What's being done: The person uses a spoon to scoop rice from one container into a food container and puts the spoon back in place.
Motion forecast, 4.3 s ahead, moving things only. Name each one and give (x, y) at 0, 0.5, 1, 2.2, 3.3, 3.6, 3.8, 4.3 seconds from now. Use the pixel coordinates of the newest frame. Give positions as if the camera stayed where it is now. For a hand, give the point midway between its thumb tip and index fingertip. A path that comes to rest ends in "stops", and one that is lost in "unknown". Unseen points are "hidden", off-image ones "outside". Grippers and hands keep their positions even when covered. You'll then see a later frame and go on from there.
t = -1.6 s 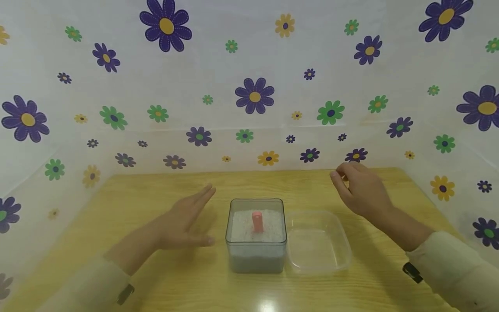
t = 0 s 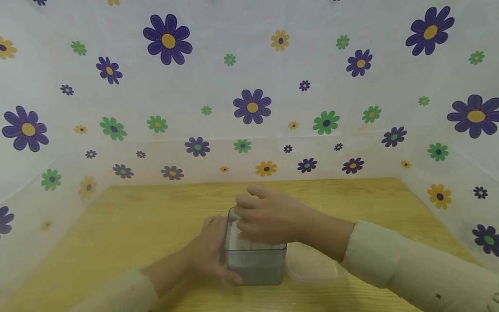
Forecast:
right hand: (239, 222) (244, 229) (243, 226) (259, 208) (276, 216) (278, 218) (279, 218) (282, 216)

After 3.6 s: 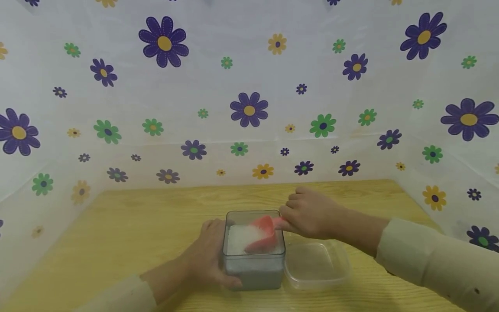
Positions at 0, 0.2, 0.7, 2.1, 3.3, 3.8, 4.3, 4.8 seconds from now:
pink plastic scoop: (267, 231) (266, 231) (267, 225) (304, 207) (319, 234) (321, 237) (324, 236) (330, 240)
right hand: (275, 221) (277, 221) (280, 219) (317, 207) (325, 229) (326, 231) (328, 229) (332, 228)

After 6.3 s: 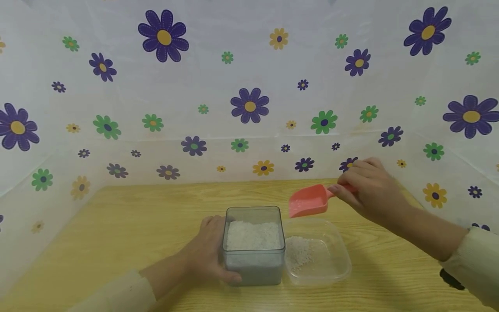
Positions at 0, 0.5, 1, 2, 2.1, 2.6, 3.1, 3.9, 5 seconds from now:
pink plastic scoop: (315, 199) (284, 206) (259, 223) (254, 227) (253, 227) (265, 217) (282, 200) (333, 210) (350, 227)
right hand: (322, 189) (292, 195) (262, 213) (253, 222) (255, 221) (270, 213) (289, 198) (334, 208) (347, 222)

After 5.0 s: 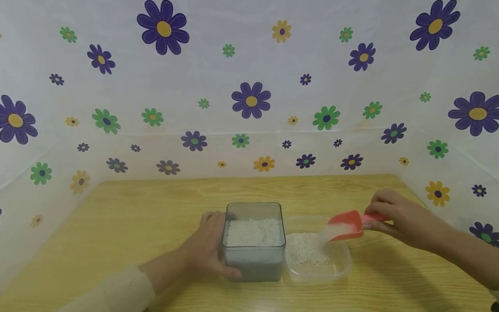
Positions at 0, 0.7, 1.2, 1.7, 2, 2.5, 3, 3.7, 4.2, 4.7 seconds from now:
pink plastic scoop: (352, 224) (346, 213) (329, 188) (266, 217) (253, 233) (256, 234) (258, 229) (276, 208) (319, 203) (323, 245)
right hand: (348, 220) (340, 209) (325, 187) (263, 208) (246, 225) (254, 227) (259, 223) (282, 204) (319, 201) (322, 238)

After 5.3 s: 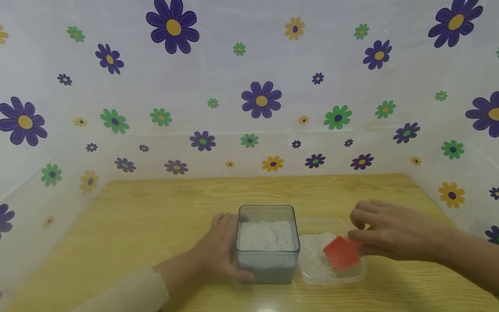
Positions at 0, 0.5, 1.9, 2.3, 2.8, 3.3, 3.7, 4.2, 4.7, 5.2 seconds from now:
pink plastic scoop: (345, 251) (333, 213) (271, 235) (277, 230) (308, 210) (359, 234) (373, 244) (383, 242) (340, 250) (345, 216)
right hand: (338, 243) (332, 209) (269, 228) (280, 224) (313, 207) (358, 229) (372, 239) (379, 237) (340, 245) (346, 212)

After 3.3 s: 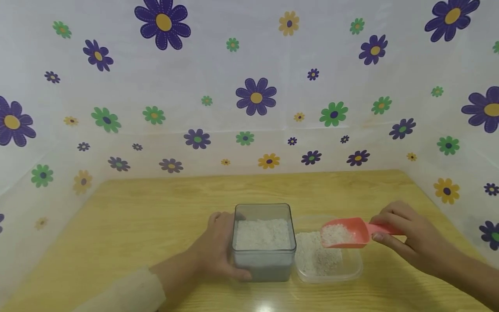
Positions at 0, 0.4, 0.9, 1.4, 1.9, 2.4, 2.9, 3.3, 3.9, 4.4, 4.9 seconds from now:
pink plastic scoop: (354, 232) (369, 242) (378, 240) (336, 249) (340, 215) (294, 211) (275, 224) (270, 230) (266, 230) (286, 210) (337, 205)
right hand: (354, 227) (367, 237) (374, 235) (335, 243) (341, 211) (294, 206) (267, 215) (267, 222) (271, 220) (293, 207) (339, 205)

